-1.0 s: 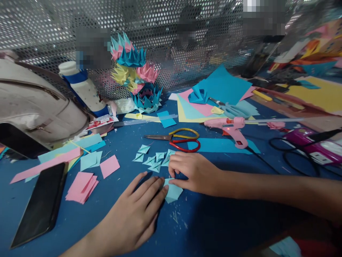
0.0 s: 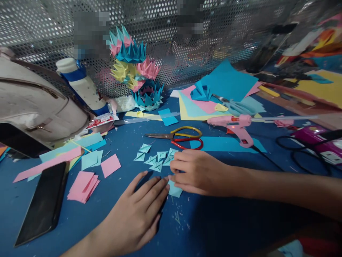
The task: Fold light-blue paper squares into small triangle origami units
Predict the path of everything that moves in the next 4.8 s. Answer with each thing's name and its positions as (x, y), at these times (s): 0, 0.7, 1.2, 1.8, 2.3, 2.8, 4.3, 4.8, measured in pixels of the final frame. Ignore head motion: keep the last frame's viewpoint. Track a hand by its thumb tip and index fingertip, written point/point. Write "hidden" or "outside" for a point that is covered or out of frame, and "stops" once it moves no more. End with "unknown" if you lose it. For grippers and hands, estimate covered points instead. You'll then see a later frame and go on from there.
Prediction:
left hand: (163, 213)/(171, 190) (168, 215)/(179, 187) (179, 224)/(186, 191) (181, 225)/(184, 187) (182, 225)/(185, 188) (181, 223)/(185, 189) (179, 223)/(183, 188) (174, 214)/(180, 192)
right hand: (174, 181)/(181, 181) (186, 182)/(183, 182) (181, 180)/(181, 180) (181, 178)/(182, 180) (191, 184)/(184, 184) (188, 176)/(179, 175) (187, 187)/(180, 183) (181, 185)/(184, 177)

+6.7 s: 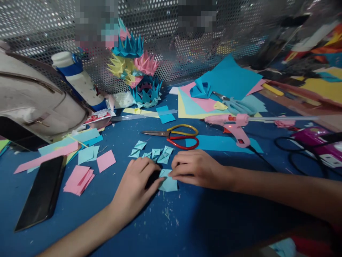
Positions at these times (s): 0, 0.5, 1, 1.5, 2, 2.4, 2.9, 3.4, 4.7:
left hand: (161, 175)/(162, 172) (165, 169)/(163, 175) (166, 170)/(165, 174) (166, 171)/(167, 175) (167, 172)/(164, 173) (163, 169)/(160, 175) (166, 172)/(166, 177) (166, 182)/(169, 179) (160, 196)/(168, 183)
right hand: (173, 177)/(172, 177) (177, 177)/(171, 175) (176, 175)/(171, 172) (176, 176)/(170, 173) (176, 176)/(172, 174) (177, 176)/(172, 174) (177, 175)/(171, 173) (175, 174)/(167, 170) (174, 175)/(177, 172)

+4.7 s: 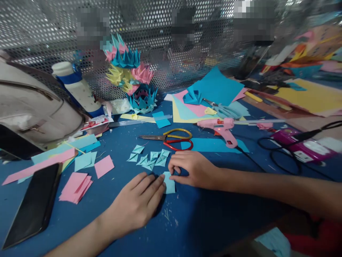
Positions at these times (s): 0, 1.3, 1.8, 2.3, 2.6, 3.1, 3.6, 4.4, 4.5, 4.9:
light-blue origami paper square: (169, 183) (163, 198) (164, 198) (164, 199) (164, 197) (165, 194) (167, 194) (162, 200) stops
left hand: (160, 196)/(166, 184) (150, 220)/(159, 201) (151, 216)/(158, 198) (150, 218)/(158, 200) (153, 221)/(161, 195) (154, 216)/(162, 193) (155, 218)/(163, 195) (158, 231)/(166, 205) (158, 231)/(167, 205) (160, 233)/(169, 207)
right hand: (171, 176)/(174, 174) (158, 187)/(158, 189) (160, 184)/(162, 188) (160, 190)/(163, 190) (162, 188)/(169, 189) (166, 182)/(176, 183) (166, 188)/(178, 185) (168, 202)/(168, 200) (168, 202)/(169, 200) (165, 196)/(169, 197)

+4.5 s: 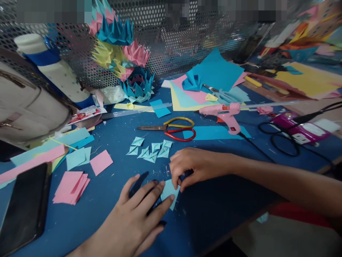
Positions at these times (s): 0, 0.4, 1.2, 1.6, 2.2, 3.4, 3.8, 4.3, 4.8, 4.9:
right hand: (178, 195)/(178, 192) (173, 189)/(176, 189) (174, 187)/(175, 189) (179, 195)/(176, 196) (183, 189)/(176, 184) (171, 181)/(175, 181) (187, 197)/(178, 192) (181, 192)/(185, 188) (167, 183)/(171, 184) (166, 184)/(169, 183)

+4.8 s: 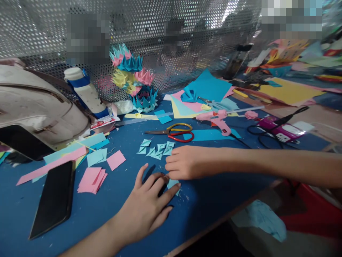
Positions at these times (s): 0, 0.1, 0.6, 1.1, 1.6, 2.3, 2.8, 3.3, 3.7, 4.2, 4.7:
light-blue origami paper square: (173, 186) (173, 185) (174, 181) (175, 184) (175, 179) (173, 174) stops
left hand: (170, 202)/(181, 186) (171, 203)/(181, 185) (173, 204)/(181, 185) (169, 188)/(176, 183) (172, 197)/(176, 186) (168, 199)/(178, 182) (166, 194)/(176, 172) stops
right hand: (172, 173)/(176, 175) (171, 174)/(174, 174) (185, 180)/(179, 177) (182, 187)/(178, 178) (184, 178)/(181, 179) (177, 166)/(172, 164) (174, 163)/(177, 164) (174, 161)/(176, 164) (174, 163)/(176, 165) (178, 166)/(183, 168) (172, 164)/(176, 163)

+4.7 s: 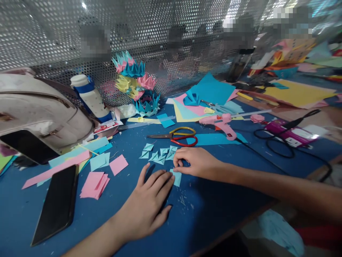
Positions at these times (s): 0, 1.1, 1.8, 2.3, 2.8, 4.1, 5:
light-blue origami paper square: (176, 177) (177, 177) (172, 179) (169, 181) (170, 181) (170, 179) (173, 180)
left hand: (169, 204)/(178, 179) (171, 194)/(178, 177) (167, 169)/(169, 171) (164, 173)/(164, 174) (166, 177)/(165, 176) (165, 175)/(164, 179) (166, 177)/(173, 182)
right hand: (175, 169)/(179, 169) (184, 176)/(186, 178) (178, 182)/(180, 176) (173, 183)/(174, 181) (174, 180)/(173, 177) (173, 174)/(177, 174) (179, 176)/(176, 177)

